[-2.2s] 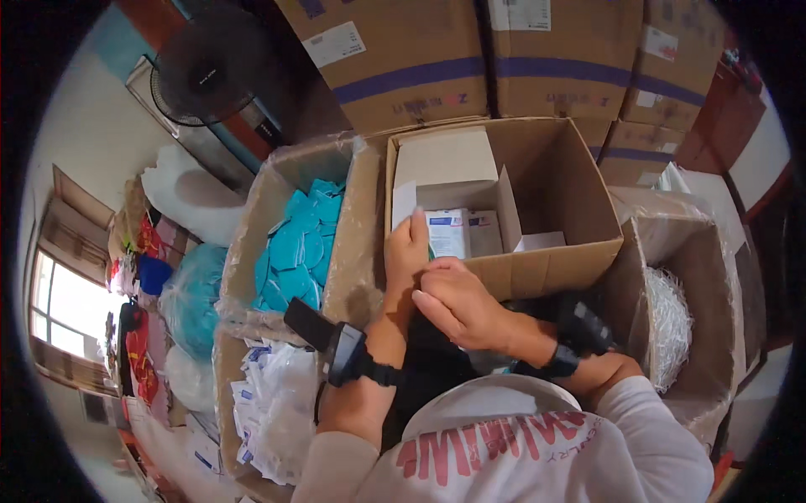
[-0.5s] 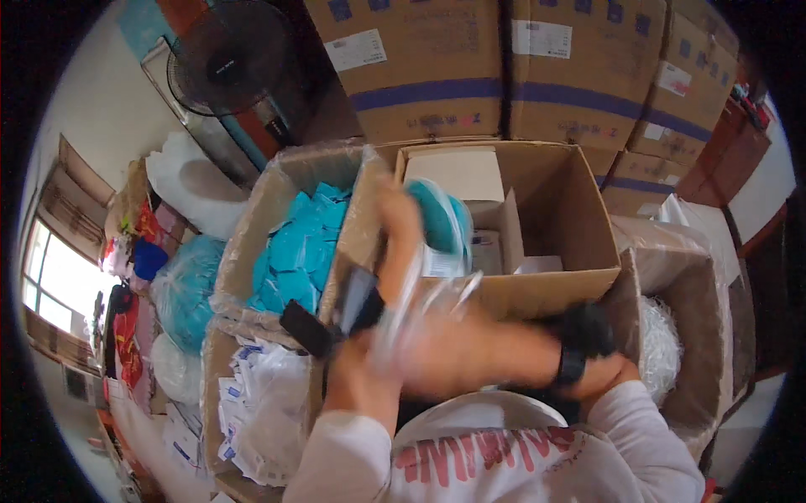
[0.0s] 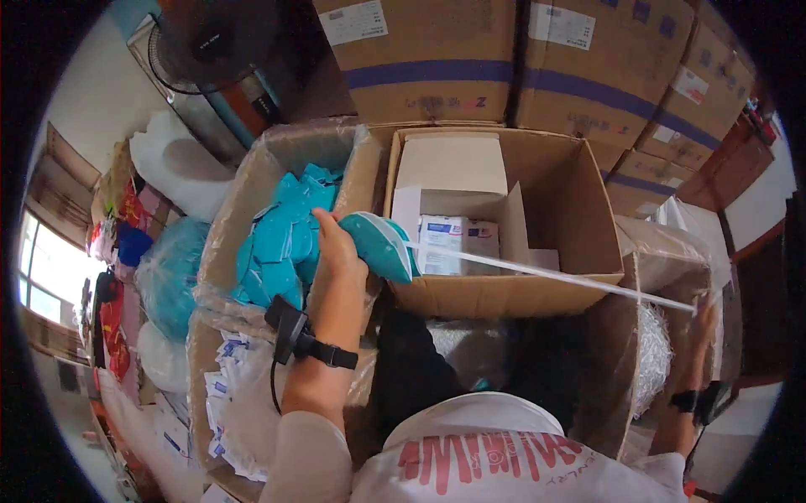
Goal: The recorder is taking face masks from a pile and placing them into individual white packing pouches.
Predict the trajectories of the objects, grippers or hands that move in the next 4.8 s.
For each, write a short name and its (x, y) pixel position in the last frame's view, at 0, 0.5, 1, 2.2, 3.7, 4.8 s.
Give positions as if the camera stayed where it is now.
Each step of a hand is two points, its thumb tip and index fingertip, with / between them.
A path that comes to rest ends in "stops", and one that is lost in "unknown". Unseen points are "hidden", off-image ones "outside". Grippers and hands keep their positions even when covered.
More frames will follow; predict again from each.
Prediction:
teal face masks: (380, 245) (447, 248) (434, 262) hidden hidden hidden
white printed packing pouch: (441, 245) hidden hidden (431, 253) (421, 396) (431, 377)
left hand: (311, 213)/(340, 216) (391, 181)/(413, 200) (389, 214)/(400, 218) (425, 246)/(391, 244) (460, 361)/(452, 361) (448, 313)/(444, 311)
right hand: (705, 298)/(698, 289) (473, 281)/(469, 285) (455, 389)/(447, 394) (591, 308)/(591, 299) (478, 369)/(489, 360) (462, 334)/(476, 339)

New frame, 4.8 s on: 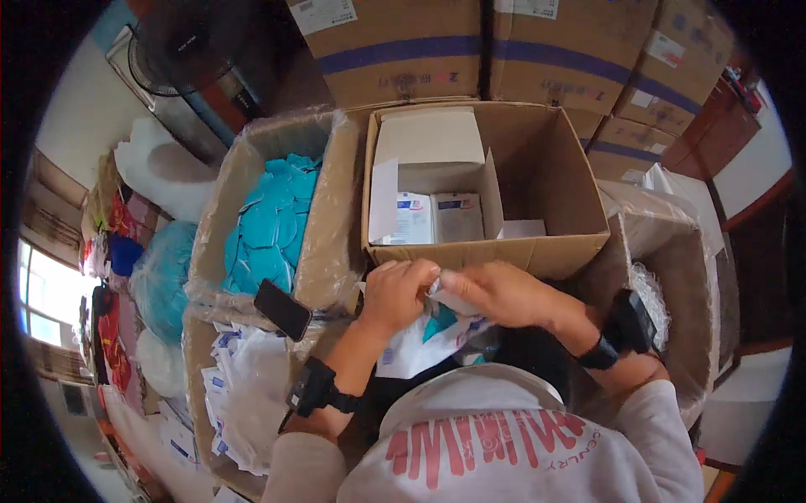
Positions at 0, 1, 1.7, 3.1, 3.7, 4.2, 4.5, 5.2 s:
white printed packing pouch: (419, 340) (406, 328) (378, 341) (323, 330) (260, 372) hidden hidden hidden
teal face masks: (440, 323) (463, 258) (438, 339) (601, 125) (521, 163) (467, 249) (536, 240) (477, 257)
left hand: (434, 273)/(429, 272) (378, 292)/(381, 286) (386, 285)/(388, 274) (253, 316)/(253, 304) (266, 382)/(266, 387) (437, 238)/(441, 219) (437, 235)/(435, 230) (481, 272)/(480, 251)
right hand: (447, 290)/(464, 298) (485, 220)/(487, 201) (412, 299)/(404, 287) (579, 172)/(564, 166) (562, 175)/(549, 182) (509, 235)/(494, 235) (588, 208)/(584, 188) (513, 225)/(509, 213)

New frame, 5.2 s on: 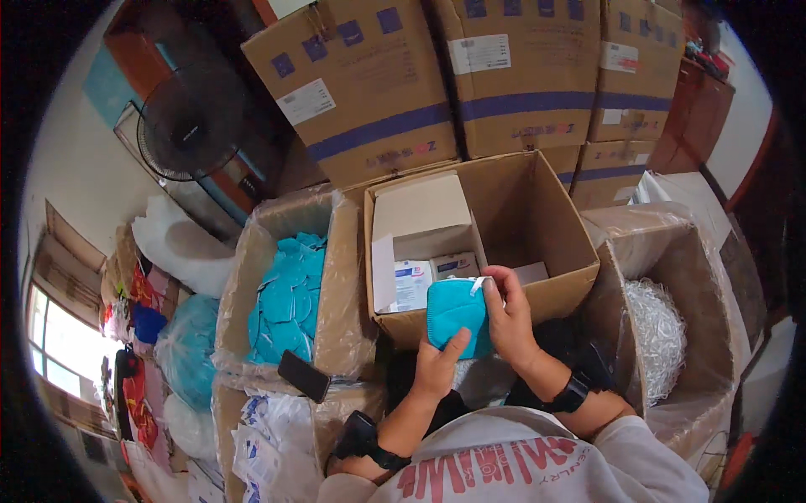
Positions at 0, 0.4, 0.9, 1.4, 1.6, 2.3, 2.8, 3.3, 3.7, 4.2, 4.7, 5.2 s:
teal face masks: (458, 317) (428, 320) (427, 326) (391, 346) (334, 327) (403, 425) (400, 372) (398, 309) (379, 265) (314, 258) (385, 394) (410, 421)
left hand: (462, 329)/(461, 311) (413, 316)/(415, 307) (411, 307)/(405, 283) (402, 277)/(395, 282) (338, 262)/(338, 270) (451, 386)/(446, 392) (503, 390)/(501, 404) (352, 247)/(374, 267) (322, 191)/(346, 211) (259, 192)/(285, 204) (432, 366)/(425, 335) (450, 393)/(450, 388)
right hand: (486, 283)/(483, 273) (503, 299)/(502, 282) (446, 324)/(451, 311) (468, 344)/(465, 344) (504, 307)/(509, 322) (457, 391)/(463, 381) (538, 429)/(547, 430) (531, 250)/(526, 277) (431, 304)/(417, 336) (436, 352)/(448, 371) (435, 330)/(439, 331) (459, 399)/(462, 393)

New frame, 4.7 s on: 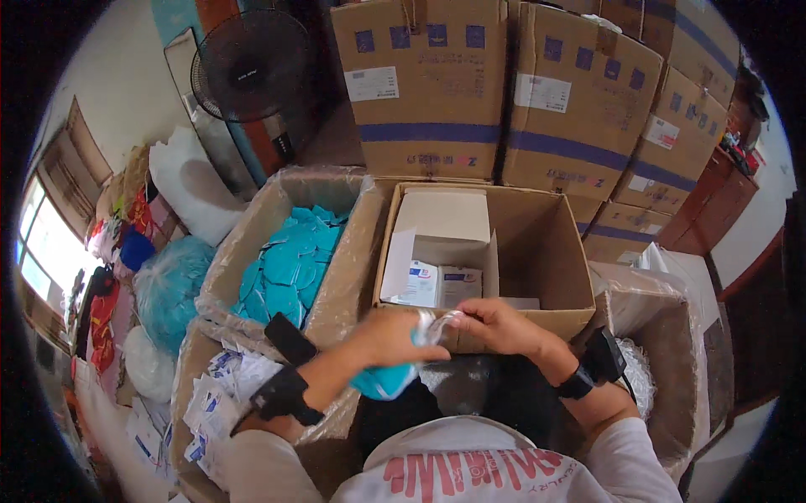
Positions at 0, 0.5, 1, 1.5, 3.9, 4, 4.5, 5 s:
teal face masks: (387, 373) (399, 408) (398, 420) (397, 428) (422, 282) (446, 288) (445, 271) (290, 226)
left hand: (439, 357)/(437, 328) (448, 388)/(444, 385) (454, 448)/(460, 442) (438, 406)/(438, 399) (383, 220)/(401, 235) (415, 232)/(432, 248) (401, 217)/(420, 236) (262, 186)/(256, 195)
right hand: (455, 322)/(455, 326) (455, 395)/(456, 392) (525, 445)/(523, 447) (576, 390)/(572, 405) (462, 300)/(465, 290) (459, 280)/(456, 281) (483, 335)/(463, 342) (643, 387)/(648, 392)

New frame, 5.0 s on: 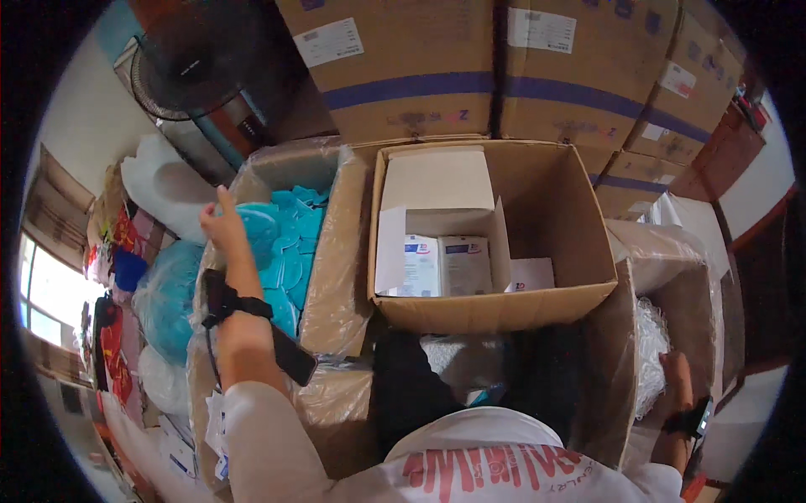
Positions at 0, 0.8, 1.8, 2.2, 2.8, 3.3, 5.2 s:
white printed packing pouch: (419, 265) (407, 264) (462, 318) (425, 393) (390, 347) (414, 355) (237, 409)
teal face masks: hidden hidden hidden hidden (400, 319) (433, 345) (523, 163)
left hand: (215, 194)/(213, 204) (451, 264)/(434, 267) (461, 298)/(460, 280) (464, 377)/(456, 373) (361, 278)/(372, 280) (385, 298)/(389, 293) (184, 434)/(176, 431)
right hand: (661, 359)/(666, 364) (607, 338)/(608, 336) (494, 302)/(496, 285) (469, 390)/(487, 367) (456, 462)/(470, 445) (442, 370)/(452, 352) (569, 183)/(542, 178)

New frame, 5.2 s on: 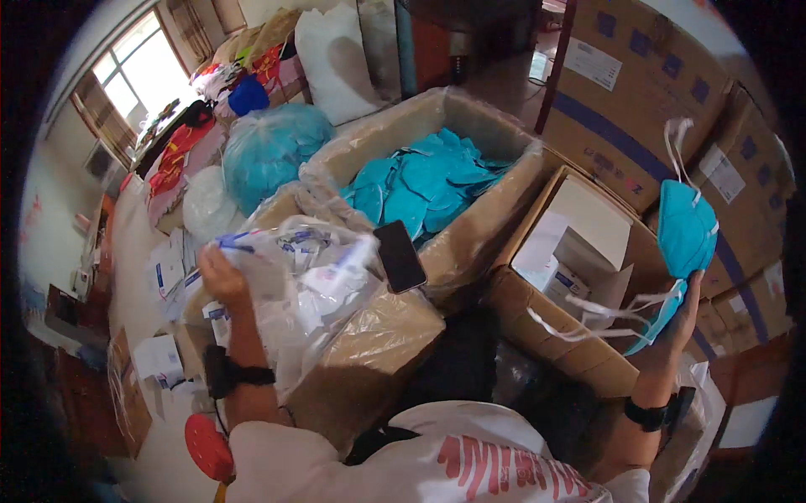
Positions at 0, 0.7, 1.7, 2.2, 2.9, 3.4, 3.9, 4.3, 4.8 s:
teal face masks: (683, 245) (599, 298) (611, 339) (598, 317) (603, 333) (587, 330) (587, 294) (598, 312) (595, 310)
left hand: (227, 254)/(220, 245) (419, 251)/(418, 236) (590, 316)/(595, 305) (580, 299)/(583, 289) (628, 298)/(608, 295) (616, 285)/(600, 289) (605, 233)/(594, 252) (629, 272)/(615, 271) (626, 280)/(621, 273)
right hand: (700, 275)/(685, 263) (630, 316)/(622, 314) (639, 336)/(643, 322) (619, 334)/(620, 318) (624, 337)/(612, 326) (613, 344)/(601, 347) (628, 346)/(634, 320) (601, 327)/(599, 322) (596, 326)/(595, 331)

